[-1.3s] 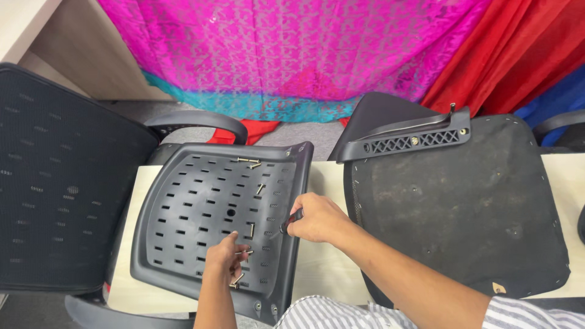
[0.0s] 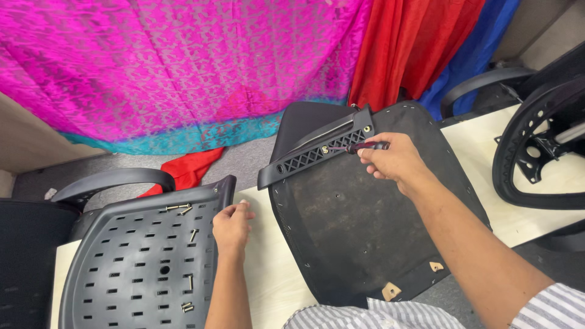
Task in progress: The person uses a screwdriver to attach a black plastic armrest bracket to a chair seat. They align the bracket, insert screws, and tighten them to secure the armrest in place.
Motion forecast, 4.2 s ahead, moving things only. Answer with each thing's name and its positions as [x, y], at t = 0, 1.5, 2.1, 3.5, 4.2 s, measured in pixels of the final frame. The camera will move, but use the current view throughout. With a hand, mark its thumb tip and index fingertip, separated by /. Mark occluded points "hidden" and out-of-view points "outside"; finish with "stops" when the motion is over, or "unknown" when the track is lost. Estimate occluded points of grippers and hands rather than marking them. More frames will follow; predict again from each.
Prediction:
black plastic armrest bracket: [317, 149] [311, 149] [310, 153] [311, 150] [328, 135]
left hand: [246, 203]/[249, 208] [288, 183]/[276, 160] [288, 185]/[277, 166] [294, 181]/[274, 170] [307, 159]/[289, 155]
right hand: [362, 153]/[362, 149] [331, 137]/[345, 139] [331, 148]/[343, 137] [321, 141]/[327, 135] [306, 144]/[321, 140]

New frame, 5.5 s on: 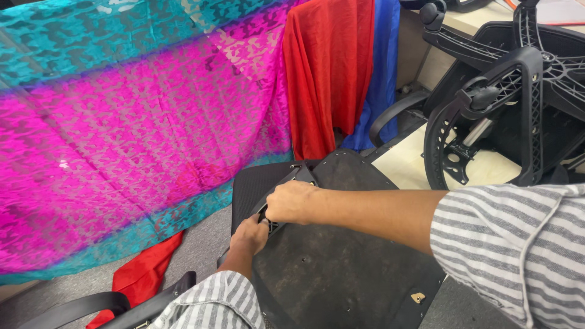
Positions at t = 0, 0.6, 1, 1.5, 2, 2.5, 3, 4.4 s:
black plastic armrest bracket: [271, 207] [263, 214] [265, 211] [265, 209] [265, 209] [270, 216] [268, 216] [268, 223]
left hand: [265, 219]/[260, 214] [276, 215]/[278, 209] [279, 212]/[275, 207] [284, 213]/[280, 206] [283, 215]/[280, 208] [275, 248]/[247, 232] [270, 252]/[247, 236] [271, 252]/[250, 237]
right hand: [289, 214]/[286, 213] [278, 211]/[277, 201] [281, 211]/[276, 197] [276, 212]/[287, 201] [283, 215]/[282, 198] [281, 205]/[285, 209] [287, 207]/[284, 202] [279, 210]/[279, 209]

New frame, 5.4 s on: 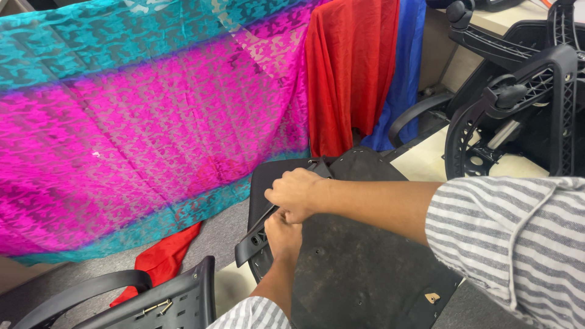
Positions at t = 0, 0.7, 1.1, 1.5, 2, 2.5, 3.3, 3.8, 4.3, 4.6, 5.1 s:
screwdriver with dark red handle: hidden hidden hidden [297, 208] hidden hidden hidden hidden hidden hidden [338, 228]
black plastic armrest bracket: [272, 217] [272, 217] [272, 217] [272, 217] [272, 217] [272, 217] [284, 201] [287, 202] [289, 188] [299, 203] [325, 214]
left hand: [296, 210]/[295, 210] [295, 203]/[291, 205] [277, 200]/[306, 204] [287, 191]/[298, 196] [295, 195]/[300, 194] [270, 215]/[292, 211] [296, 226]/[265, 212] [288, 245]/[262, 226] [286, 247]/[267, 225] [294, 248]/[265, 226] [306, 238]/[279, 229]
right hand: [294, 213]/[287, 197] [288, 209]/[288, 193] [299, 215]/[286, 205] [304, 212]/[287, 195] [294, 198]/[302, 184] [297, 204]/[291, 195] [301, 193]/[303, 194] [304, 200]/[305, 189] [296, 227]/[291, 221] [308, 210]/[314, 202] [346, 236]/[352, 231]

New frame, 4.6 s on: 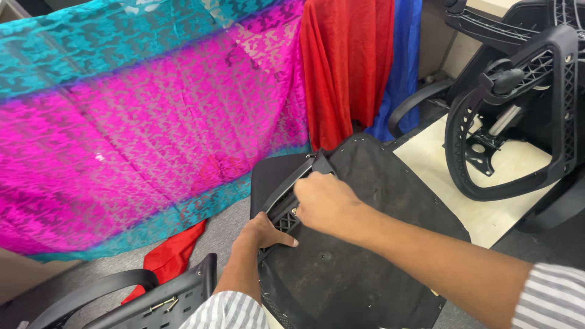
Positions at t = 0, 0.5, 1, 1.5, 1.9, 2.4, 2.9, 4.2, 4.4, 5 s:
screwdriver with dark red handle: hidden [333, 225] [336, 227] [332, 230] [341, 232] [344, 227] [348, 222] [346, 227] [347, 225] [331, 222]
black plastic armrest bracket: [291, 204] [311, 215] [315, 225] [318, 226] [319, 223] [320, 224] [323, 229] [322, 228] stops
left hand: [294, 246]/[265, 223] [304, 236]/[278, 226] [309, 241]/[273, 228] [310, 243]/[268, 224] [312, 242]/[269, 224] [312, 241]/[271, 224] [312, 239]/[272, 222] [312, 241]/[278, 231] stops
right hand: [303, 209]/[308, 200] [340, 233]/[347, 228] [352, 239]/[348, 230] [339, 228]/[359, 221] [348, 238]/[349, 208] [341, 220]/[359, 204] [351, 226]/[356, 214] [353, 235]/[346, 218] [350, 231]/[356, 224] [355, 225]/[343, 216]

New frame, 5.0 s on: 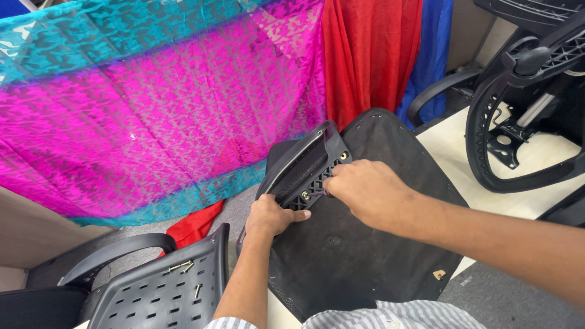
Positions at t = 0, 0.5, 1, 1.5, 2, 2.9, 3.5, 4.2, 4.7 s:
screwdriver with dark red handle: [324, 193] [334, 190] [337, 196] [335, 196] [336, 200] [335, 198] [331, 200] [335, 192] [329, 187]
left hand: [309, 218]/[276, 207] [308, 216]/[277, 211] [308, 215]/[275, 207] [304, 214]/[276, 205] [303, 215]/[267, 200] [303, 215]/[276, 206] stops
right hand: [347, 197]/[335, 188] [330, 193]/[340, 181] [337, 199]/[347, 198] [333, 202]/[342, 196] [344, 211]/[335, 195] [340, 207]/[339, 178] [340, 194]/[358, 184] [331, 200]/[337, 182] [327, 194]/[341, 175]

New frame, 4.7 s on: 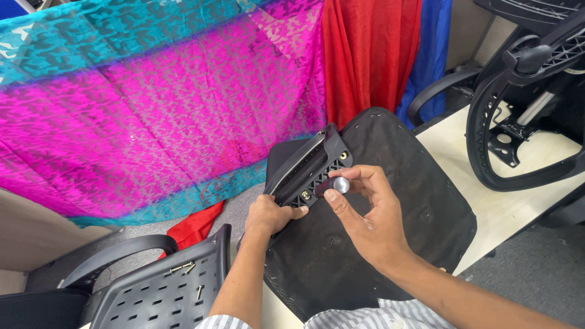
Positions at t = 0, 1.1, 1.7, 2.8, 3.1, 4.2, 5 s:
screwdriver with dark red handle: [331, 187] [346, 198] [340, 208] [334, 196] [334, 198] hidden hidden
right hand: [329, 194]/[342, 175] [344, 208]/[349, 178] [337, 214]/[341, 196] [337, 206]/[338, 167] [335, 212]/[339, 189] [314, 184]/[336, 181] [308, 193]/[332, 194]

